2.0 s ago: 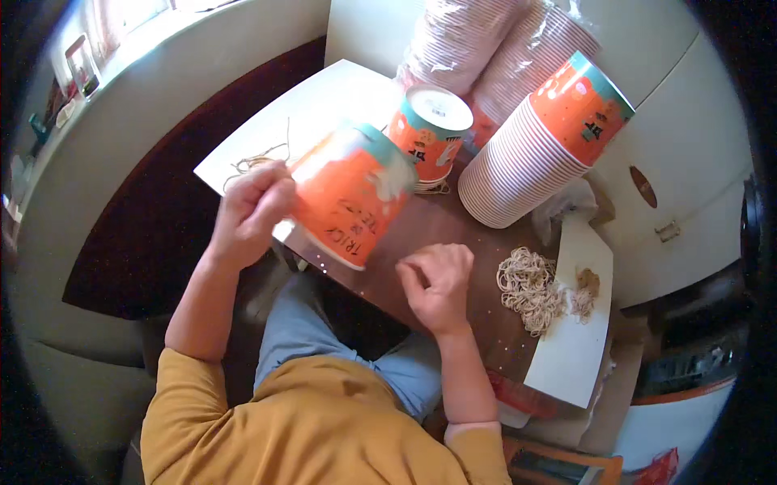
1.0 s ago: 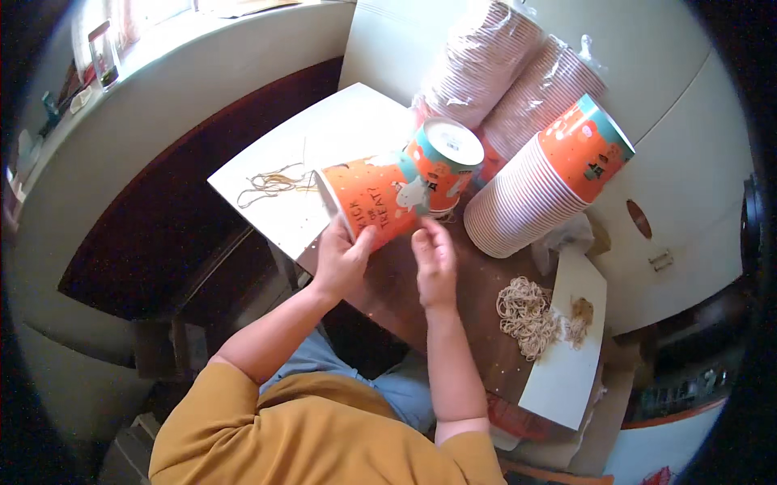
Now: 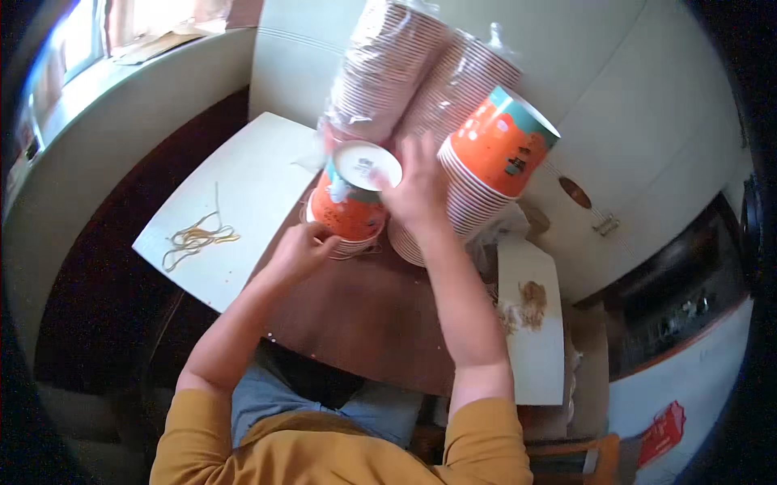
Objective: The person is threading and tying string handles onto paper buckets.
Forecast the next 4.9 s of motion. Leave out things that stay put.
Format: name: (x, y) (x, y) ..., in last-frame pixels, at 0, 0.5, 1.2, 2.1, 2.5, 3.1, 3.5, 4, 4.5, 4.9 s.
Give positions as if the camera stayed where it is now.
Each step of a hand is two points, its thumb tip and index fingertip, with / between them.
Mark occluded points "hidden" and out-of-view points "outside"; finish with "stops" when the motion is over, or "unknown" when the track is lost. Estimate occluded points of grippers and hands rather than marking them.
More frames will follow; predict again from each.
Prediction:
orange Halloween paper bucket: (503, 142) (510, 130) (581, 196) (395, 318) stops
piece of beige string: hidden hidden hidden (530, 263) (559, 245) (446, 314) (416, 326) (411, 324) (398, 378) (404, 380)
left hand: (340, 240)/(334, 236) (492, 185)/(452, 124) (456, 206)/(437, 168) (430, 237)/(430, 220) (586, 219)/(576, 213) (425, 317)/(400, 334) (420, 328)/(396, 348) (400, 334)/(390, 346) (385, 339)/(382, 333) (382, 341)/(389, 327)
right hand: (384, 176)/(421, 141) (526, 95)/(538, 97) (620, 250)/(613, 230) (562, 233)/(559, 236) (596, 199)/(588, 205) (532, 312)/(531, 312) (409, 337)/(403, 301) (422, 315)/(419, 314) (393, 335)/(379, 309) (400, 333)/(399, 330)

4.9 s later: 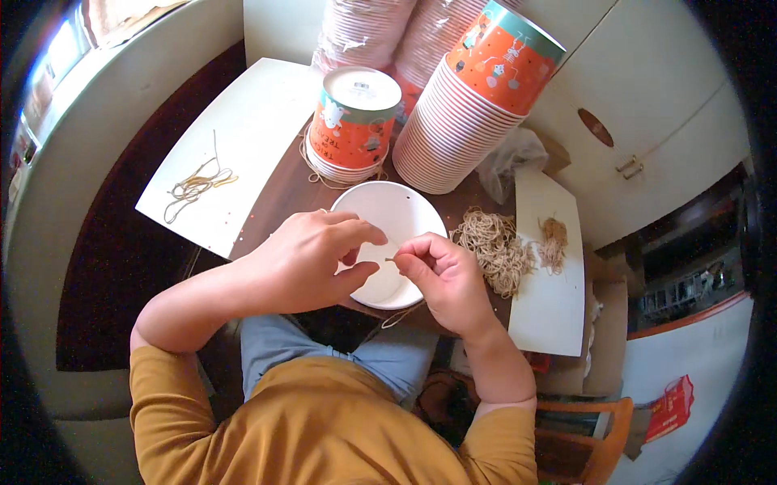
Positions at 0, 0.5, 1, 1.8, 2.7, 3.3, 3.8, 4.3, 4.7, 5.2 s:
orange Halloween paper bucket: (388, 244) (388, 244) (383, 249) (396, 265) (412, 242) (401, 222) (386, 207) (380, 214) (377, 213) (315, 192)
piece of beige string: (401, 315) (391, 316) (447, 279) (449, 233) (436, 204) (369, 255) (358, 252) (347, 307) (335, 293) (302, 271)
left hand: (372, 269)/(380, 253) (378, 271)/(378, 265) (389, 197)/(405, 178) (344, 226)/(350, 216) (351, 227)/(349, 221) (330, 229)/(337, 238) (346, 276)/(359, 255) (330, 284)/(344, 267) (338, 279)/(334, 268) (311, 257)/(309, 253)
right hand: (396, 261)/(395, 258) (394, 268)/(397, 259) (431, 226)/(428, 226) (372, 227)/(372, 235) (367, 225)/(368, 224) (382, 285)/(401, 286) (342, 293)/(350, 290) (366, 277)/(356, 264) (353, 282)/(357, 271) (331, 257)/(318, 252)

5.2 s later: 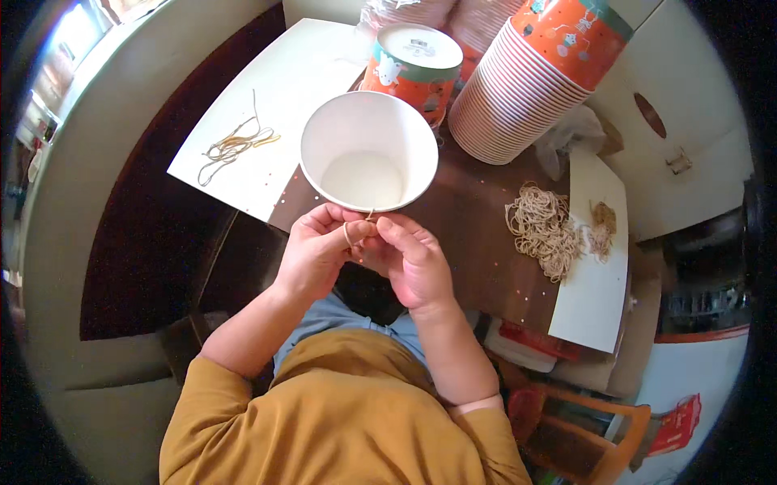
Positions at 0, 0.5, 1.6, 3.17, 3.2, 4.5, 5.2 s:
orange Halloween paper bucket: (369, 152) (371, 151) (360, 144) (354, 173) (355, 172) (434, 173) (434, 173)
piece of beige string: (351, 238) (366, 249) (363, 235) (344, 303) (342, 302) (456, 203) (440, 187)
left hand: (362, 223)/(359, 218) (363, 228)/(368, 216) (350, 219)/(355, 211) (370, 270)/(374, 283) (370, 272)/(375, 286) (431, 145)/(411, 171) (421, 139)/(405, 156)
right hand: (384, 223)/(370, 217) (384, 217)/(377, 213) (375, 221)/(381, 207) (374, 252)/(381, 237) (374, 252)/(381, 238) (448, 141)/(433, 141) (425, 140)/(421, 138)

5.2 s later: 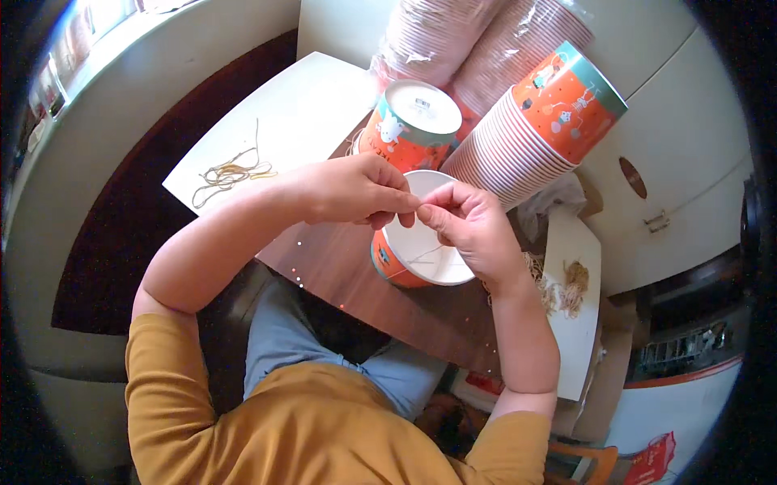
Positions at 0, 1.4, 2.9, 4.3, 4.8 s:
orange Halloween paper bucket: (420, 236) (436, 252) (421, 277) (363, 227) (361, 225)
piece of beige string: (425, 252) (435, 273) (370, 269) (348, 233) (353, 232)
left hand: (414, 207)/(396, 219) (379, 232)/(375, 228) (364, 287)/(373, 286) (336, 302)/(335, 297) (340, 300)/(341, 293)
right hand: (417, 208)/(413, 205) (393, 231)/(391, 235) (375, 295)/(379, 285) (367, 296)/(355, 294) (359, 297)/(347, 288)

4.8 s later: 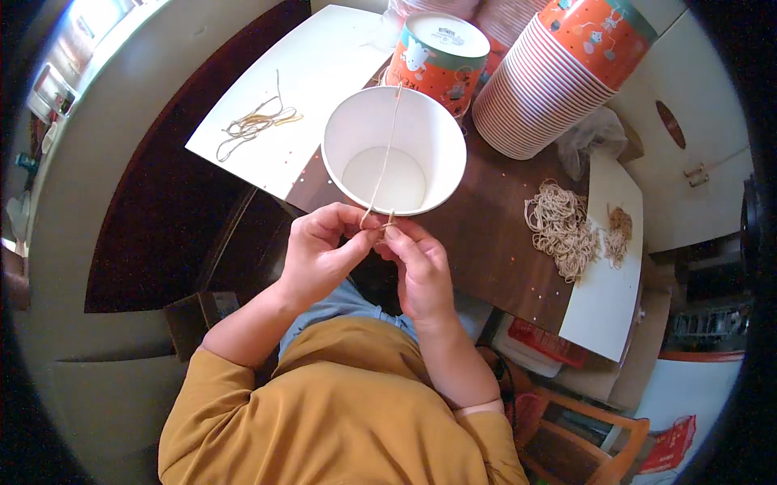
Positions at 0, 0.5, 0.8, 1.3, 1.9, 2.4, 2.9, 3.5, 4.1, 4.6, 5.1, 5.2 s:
orange Halloween paper bucket: (393, 152) (397, 149) (397, 150) (389, 147) (392, 144) (392, 145) (394, 149) (372, 147) (367, 143) (402, 137) (425, 129) (407, 140)
piece of beige string: (385, 158) (381, 153) (384, 154) (379, 153) (381, 150) (386, 149) (385, 152) (359, 156) (353, 152) (364, 143) (373, 163) (359, 168)
left hand: (374, 232)/(375, 224) (371, 230)/(369, 222) (371, 233)/(369, 225) (365, 234)/(362, 226) (365, 228)/(362, 220) (372, 230)/(371, 219) (362, 232)/(363, 229) (361, 233)/(353, 232) (357, 229)/(356, 231) (339, 191)/(338, 207) (353, 183)/(353, 193) (353, 191)/(358, 191)
right hand: (395, 229)/(382, 220) (412, 232)/(412, 220) (391, 231)/(399, 224) (377, 229)/(368, 224) (391, 222)/(381, 212) (397, 225)/(381, 216) (403, 215)/(388, 215) (396, 230)/(408, 214) (386, 230)/(389, 208) (396, 221)/(399, 217) (470, 145)/(480, 122) (471, 148)/(474, 115)

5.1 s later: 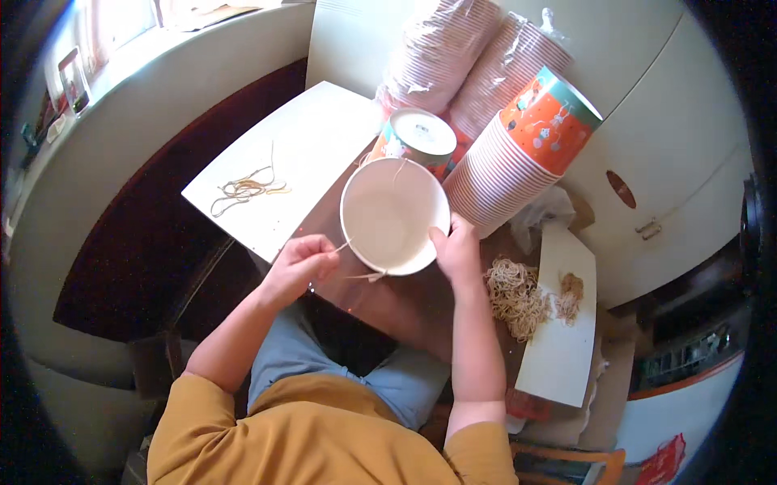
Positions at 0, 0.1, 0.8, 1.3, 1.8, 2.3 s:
orange Halloween paper bucket: (393, 216) (379, 224) (399, 149) (416, 138) (410, 151) (410, 151)
orange Halloween paper bucket: (549, 120) (549, 120) (549, 120) (549, 120) (538, 122) (574, 89)
left hand: (333, 256)/(331, 265) (334, 263)/(337, 264) (358, 175)/(381, 171) (360, 205)/(360, 194) (374, 226)/(377, 215) (534, 172)/(498, 101)
right hand: (429, 229)/(439, 209) (430, 232)/(434, 204) (469, 155)/(475, 105) (411, 138)/(445, 110) (555, 105)/(583, 90) (594, 51)/(603, 55)

